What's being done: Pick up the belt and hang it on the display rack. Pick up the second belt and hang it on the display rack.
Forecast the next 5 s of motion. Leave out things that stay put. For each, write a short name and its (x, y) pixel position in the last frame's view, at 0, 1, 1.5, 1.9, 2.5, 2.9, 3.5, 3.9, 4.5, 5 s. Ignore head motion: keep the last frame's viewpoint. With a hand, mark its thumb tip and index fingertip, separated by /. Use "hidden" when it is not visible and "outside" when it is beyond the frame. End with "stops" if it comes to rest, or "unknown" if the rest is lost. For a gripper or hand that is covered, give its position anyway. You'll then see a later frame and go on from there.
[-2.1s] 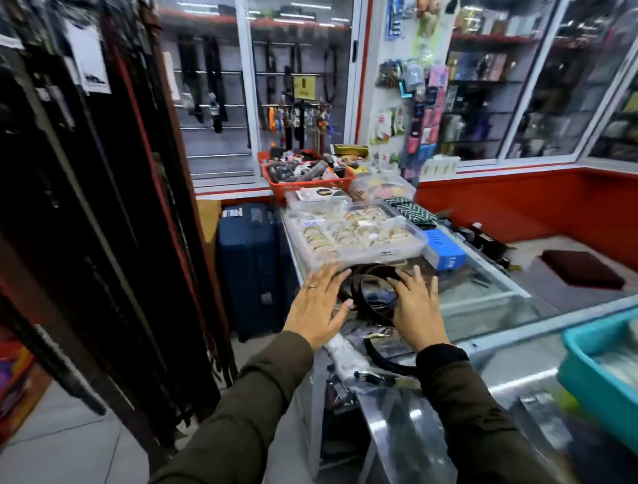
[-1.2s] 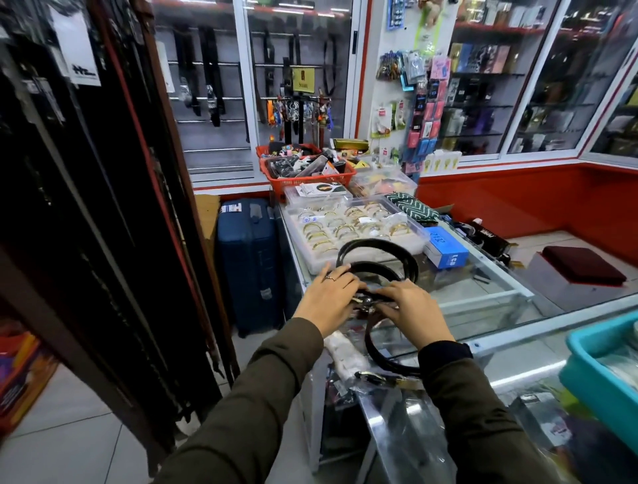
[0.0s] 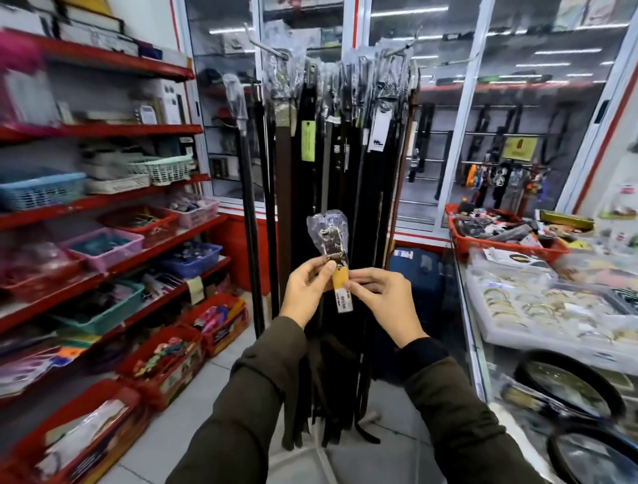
dark brown belt with wrapped buckle: (336, 324) (264, 203) (264, 182) (267, 187) (274, 204) stops
dark belt with yellow and white tag: (593, 454) (593, 454) (593, 454) (593, 454) (593, 454) (593, 454) (593, 454) (627, 476) (578, 461) (463, 383)
left hand: (331, 266)/(332, 262) (250, 96)/(245, 88) (249, 79)/(244, 74) (257, 93)/(254, 89) (280, 145)/(268, 123) (341, 228)/(335, 201) (484, 365)/(489, 334) outside/(582, 460) (531, 461)/(559, 463) (438, 346)/(430, 316)
right hand: (344, 283)/(345, 276) (266, 106)/(267, 103) (267, 88)/(265, 83) (271, 100)/(269, 97) (307, 147)/(313, 121) (360, 232)/(369, 200) (515, 381)/(523, 349) outside outside (457, 386)/(452, 374)

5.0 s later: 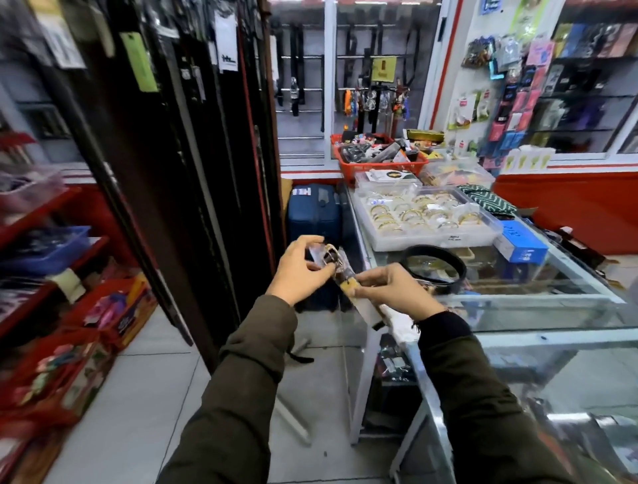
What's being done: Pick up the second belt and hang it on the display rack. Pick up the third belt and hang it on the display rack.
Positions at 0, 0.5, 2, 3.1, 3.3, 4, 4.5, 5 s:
dark belt with yellow and white tag: (351, 289) (267, 304) outside outside stops
black belt with yellow-tagged buckle: (433, 269) (433, 269) (433, 269) (433, 269) (433, 269) (433, 269) (430, 268) (373, 253)
left hand: (332, 265)/(322, 241) (256, 241)/(253, 237) outside (194, 156)/(166, 119) (249, 199)/(230, 166) (391, 271)/(390, 245) (398, 283)/(407, 271) (352, 258)/(363, 240)
right hand: (352, 293)/(347, 285) (262, 258)/(261, 250) outside (218, 158)/(219, 128) (262, 201)/(266, 174) (416, 278)/(431, 255) (421, 295)/(416, 284) (364, 274)/(365, 269)

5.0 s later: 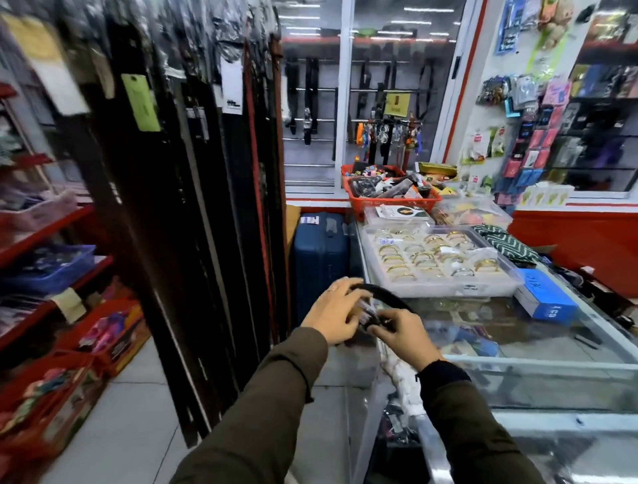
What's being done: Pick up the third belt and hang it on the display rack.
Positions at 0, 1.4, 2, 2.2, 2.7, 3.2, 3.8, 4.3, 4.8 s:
black belt with yellow-tagged buckle: (380, 306) (267, 241) (264, 181) (265, 179) (270, 182) (256, 187) stops
left hand: (357, 313)/(369, 291) (245, 124)/(243, 121) (233, 1)/(231, 7) (234, 5)/(232, 7) (238, 15)/(236, 18) (243, 63)/(227, 16) (206, 77)/(196, 29) (18, 79)/outside (52, 90)/(37, 36)
right hand: (370, 330)/(371, 324) (274, 141)/(270, 125) (263, 23)/(266, 20) (264, 24)/(265, 23) (269, 33)/(268, 32) (254, 80)/(257, 31) (228, 94)/(243, 45) (56, 127)/(59, 39) (64, 135)/(62, 57)

